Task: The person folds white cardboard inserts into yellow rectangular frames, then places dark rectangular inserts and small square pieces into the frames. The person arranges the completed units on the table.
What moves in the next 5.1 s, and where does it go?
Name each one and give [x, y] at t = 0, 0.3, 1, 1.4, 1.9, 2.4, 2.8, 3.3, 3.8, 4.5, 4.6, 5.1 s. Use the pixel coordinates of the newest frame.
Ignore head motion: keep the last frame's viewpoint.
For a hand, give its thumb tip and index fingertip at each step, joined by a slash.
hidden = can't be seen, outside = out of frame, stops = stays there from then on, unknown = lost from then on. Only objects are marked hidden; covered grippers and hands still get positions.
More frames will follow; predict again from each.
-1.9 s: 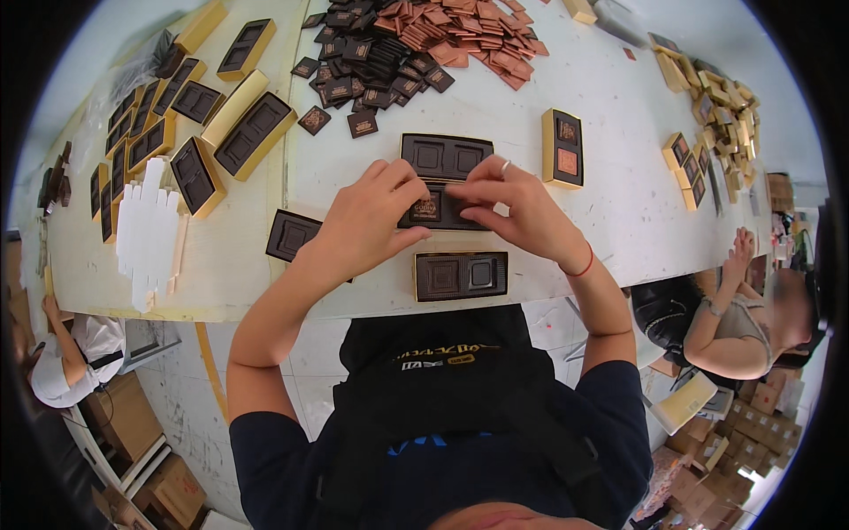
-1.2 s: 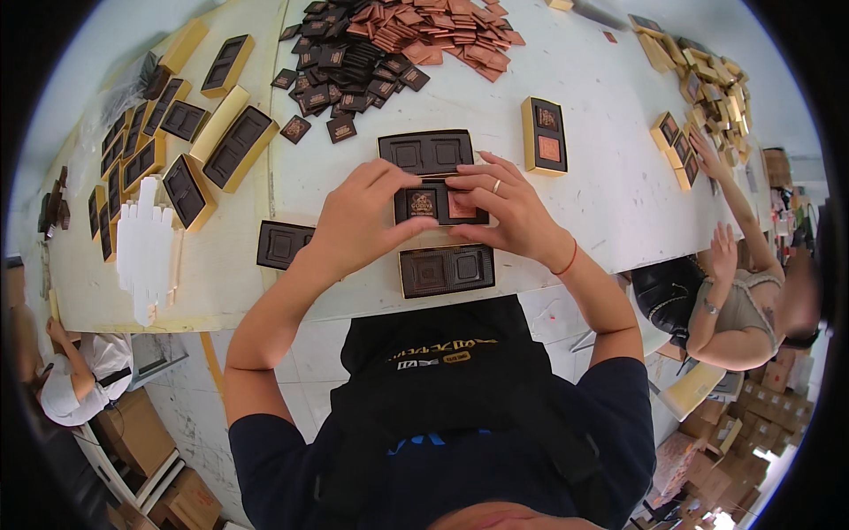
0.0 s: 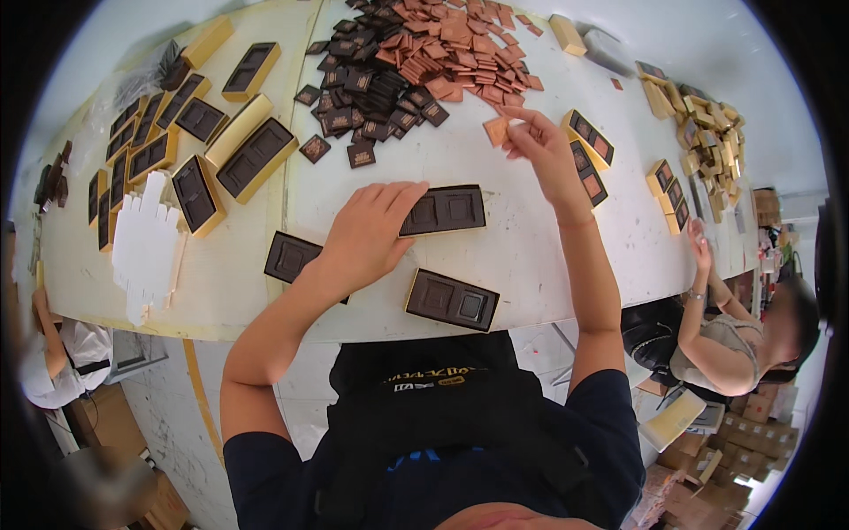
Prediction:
gold box with dark tray: [438, 211] [434, 213] [439, 215] [434, 215] [429, 217] [472, 202] [613, 164] [611, 173] stops
gold box with dark tray: [452, 299] [452, 299] [452, 299] [452, 299] [452, 299] [452, 299] [439, 244] stops
copper square piece: [497, 131] [459, 209] [613, 159] stops
dark brown square piece: hidden hidden [437, 116] [448, 145] [404, 219] [459, 203] [536, 189] [616, 179] stops
dark brown square piece: hidden hidden hidden hidden hidden hidden hidden [446, 132] [456, 139] [461, 237] [462, 236] [627, 178]
left hand: [408, 241]/[426, 187] [408, 239]/[428, 183] [408, 244]/[429, 189] [408, 247]/[430, 181] [410, 248]/[429, 168] [430, 314]/[465, 262] [416, 275]/[426, 228] [415, 272]/[421, 223] stops
right hand: [511, 129]/[502, 113] [476, 206]/[467, 189] [438, 118]/[440, 98] [468, 154]/[455, 131] [438, 229]/[428, 201] [485, 221]/[475, 195] [573, 154]/[581, 133] [461, 140]/[456, 119] [456, 142]/[453, 129] [462, 244]/[466, 236] [465, 238]/[467, 234] [525, 101]/[526, 95]

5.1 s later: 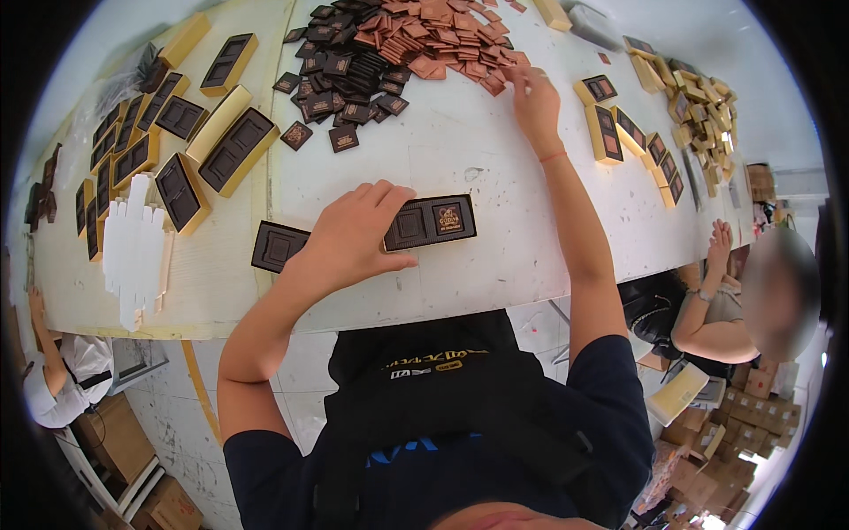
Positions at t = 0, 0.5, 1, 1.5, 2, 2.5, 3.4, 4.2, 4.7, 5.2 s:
gold box with dark tray: [428, 223] [430, 221] [431, 219] [528, 166] [609, 136] stops
gold box with dark tray: [295, 252] [295, 252] [295, 252] [303, 255] [330, 231] [426, 207] [436, 211] [435, 215] [435, 216] [484, 189]
copper square piece: [511, 74] [446, 201] [415, 223] [524, 159] [609, 124] stops
dark brown square piece: hidden hidden hidden hidden [411, 104] [426, 195] [416, 222] [414, 219] [414, 219] [474, 190]
copper square piece: hidden hidden hidden hidden hidden hidden hidden [462, 185] [453, 201] [505, 188]
left hand: [405, 257]/[410, 198] [403, 254]/[410, 196] [408, 252]/[411, 198] [301, 278]/[310, 194] [317, 268]/[324, 201] [418, 236]/[411, 177] [417, 242]/[420, 206] [414, 244]/[418, 195] [416, 245]/[421, 198] [338, 174]/[305, 124]
right hand: [510, 77]/[511, 70] [458, 200]/[444, 177] [430, 236]/[414, 216] [527, 191]/[522, 156] [410, 116]/[406, 88] [423, 199]/[427, 190] [454, 159]/[464, 154] [478, 182]/[458, 169] [469, 201]/[450, 189] [510, 213]/[500, 186]

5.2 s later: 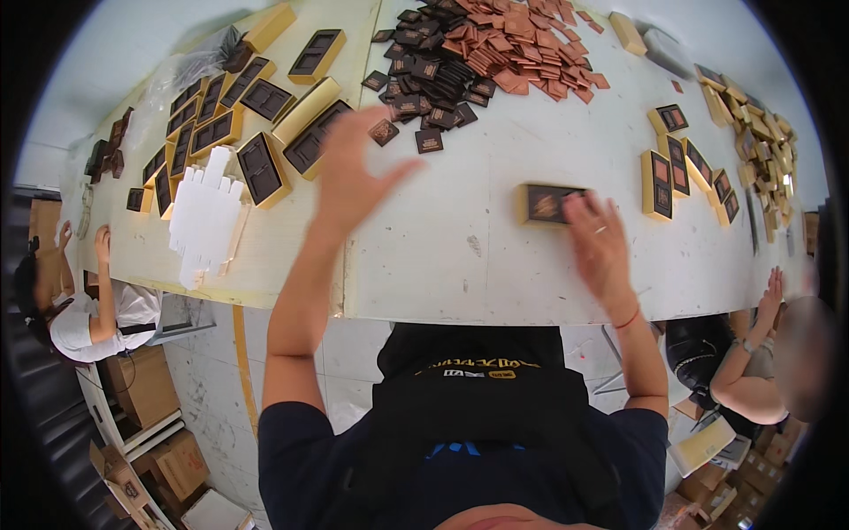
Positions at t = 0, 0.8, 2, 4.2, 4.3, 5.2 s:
gold box with dark tray: [554, 205] [640, 162] stops
gold box with dark tray: [316, 138] [404, 168] [499, 229] [618, 167] stops
gold box with dark tray: [263, 170] [263, 170] [263, 170] [266, 163] [265, 164] [483, 243]
dark brown square piece: [545, 205] [643, 140] stops
copper square piece: [574, 207] [647, 172] stops
dark brown square piece: hidden [526, 150] [482, 234] [615, 151] stops
dark brown square piece: hidden [455, 151] [455, 151] [455, 151] [455, 151] [516, 184]
left hand: [419, 173]/[390, 123] [389, 209]/[393, 156] [469, 262]/[478, 245] [296, 160]/[262, 136] [299, 161]/[265, 136] [460, 265]/[487, 226]
right hand: [577, 232]/[571, 204] [526, 147]/[524, 131] [524, 110]/[526, 90] [504, 165]/[499, 141] [482, 166]/[472, 144] [525, 184]/[507, 166]

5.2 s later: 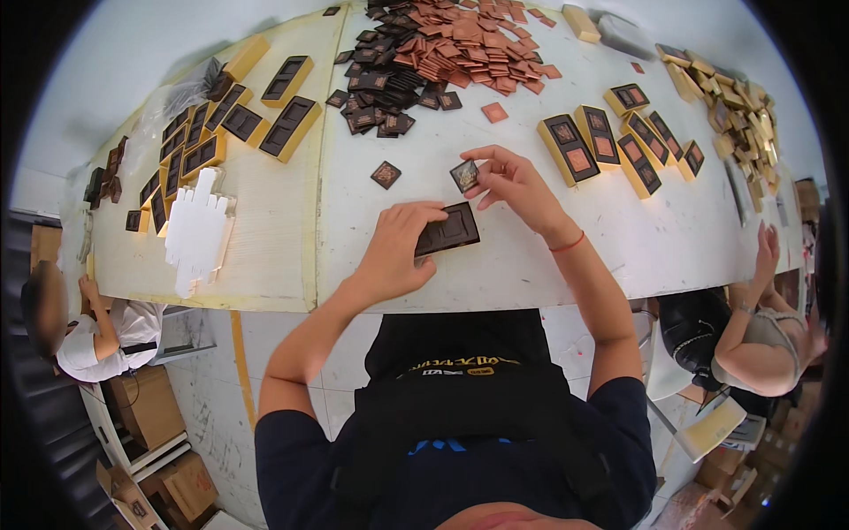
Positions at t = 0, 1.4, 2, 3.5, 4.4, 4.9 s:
gold box with dark tray: [436, 232] [453, 224] [454, 226] [549, 130] stops
gold box with dark tray: [289, 127] [289, 127] [289, 127] [400, 204] [407, 204] [412, 204]
dark brown square piece: [466, 175] [433, 226] [433, 228] [538, 113] stops
copper square piece: [495, 113] [490, 149] [461, 219] [539, 138] stops
dark brown square piece: [386, 175] [386, 175] [386, 175] [418, 200] [410, 210] [410, 209]
left hand: [424, 258]/[444, 218] [429, 253]/[433, 238] [432, 249]/[430, 218] [395, 234]/[401, 175] [399, 238]/[404, 218] [398, 237]/[403, 217]
right hand: [478, 176]/[460, 162] [505, 141]/[491, 138] [480, 230]/[470, 209] [412, 211]/[404, 192] [495, 82]/[496, 74] [469, 96]/[467, 76]

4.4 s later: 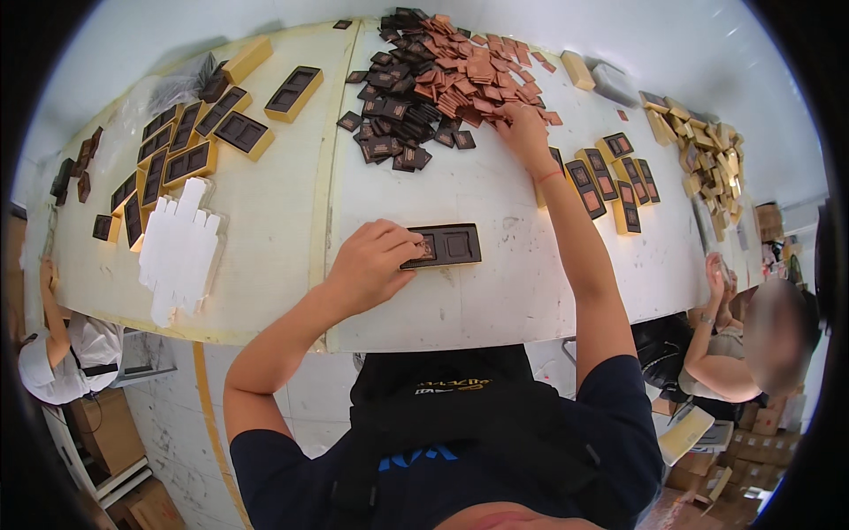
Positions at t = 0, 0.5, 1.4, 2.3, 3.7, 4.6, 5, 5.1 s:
gold box with dark tray: [438, 246] [440, 246] [437, 247] [442, 255] [606, 208] hidden hidden hidden
gold box with dark tray: [293, 93] [293, 93] [293, 93] [293, 93] [453, 234] [458, 233] stops
copper square piece: hidden [475, 120] [479, 236] [460, 252] hidden hidden hidden hidden
copper square piece: hidden hidden hidden hidden hidden [475, 136] [481, 204] [488, 213]
left hand: [408, 275]/[418, 256] [407, 275]/[417, 255] [412, 275]/[414, 235] [417, 281]/[421, 235] [434, 261]/[433, 210] [432, 267]/[441, 248] stops
right hand: [497, 123]/[499, 114] [476, 135]/[475, 115] [489, 224]/[473, 224] [466, 294]/[454, 264] [454, 230]/[451, 224] [486, 141]/[476, 130] [495, 204]/[481, 195] [496, 207]/[481, 198]

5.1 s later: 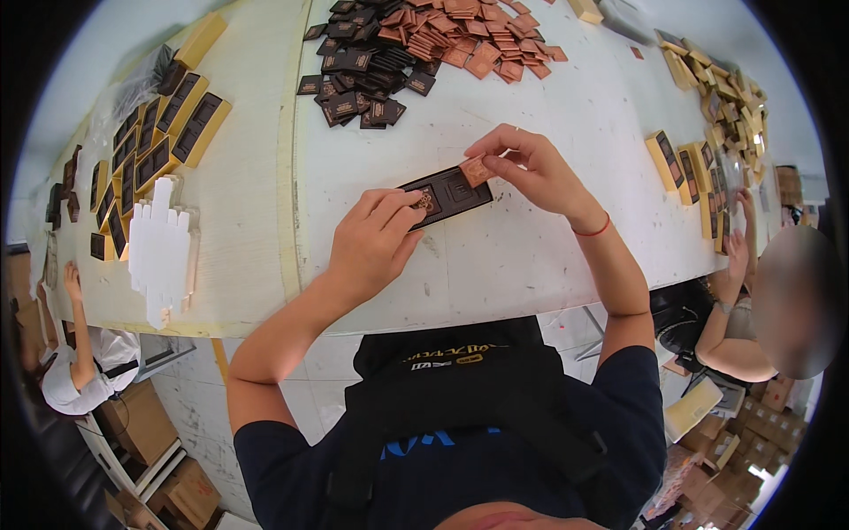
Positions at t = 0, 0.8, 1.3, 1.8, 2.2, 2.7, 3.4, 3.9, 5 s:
gold box with dark tray: [446, 196] [503, 175] [602, 127] stops
gold box with dark tray: [200, 129] [196, 127] [292, 178] [455, 208] [450, 213] [455, 214] [449, 215] [444, 220] [604, 138]
gold box with dark tray: [155, 163] [155, 163] [155, 163] [155, 163] [155, 163] [155, 163] [155, 163] [155, 163] [213, 140]
dark brown square piece: [426, 203] [494, 175] [607, 113] stops
copper square piece: [476, 170] [526, 174] [607, 137] stops
copper square piece: hidden hidden hidden [510, 87] [465, 206] [616, 149] stops
dark brown square piece: hidden hidden hidden hidden hidden hidden [445, 207] [423, 226] [597, 125]
left hand: [412, 234]/[418, 214] [247, 119]/[229, 99] [296, 208]/[285, 168] [434, 233]/[441, 179] [435, 240]/[441, 187] [436, 241]/[442, 186] [431, 250]/[434, 189] [430, 247]/[430, 190] [240, 158]/[226, 138]
right hand: [487, 162]/[468, 152] [536, 197]/[516, 166] [478, 73]/[479, 53] [528, 86]/[521, 72] [485, 215]/[479, 200] [408, 140]/[404, 121] [470, 210]/[445, 184] [442, 223]/[420, 222] [545, 142]/[545, 115]

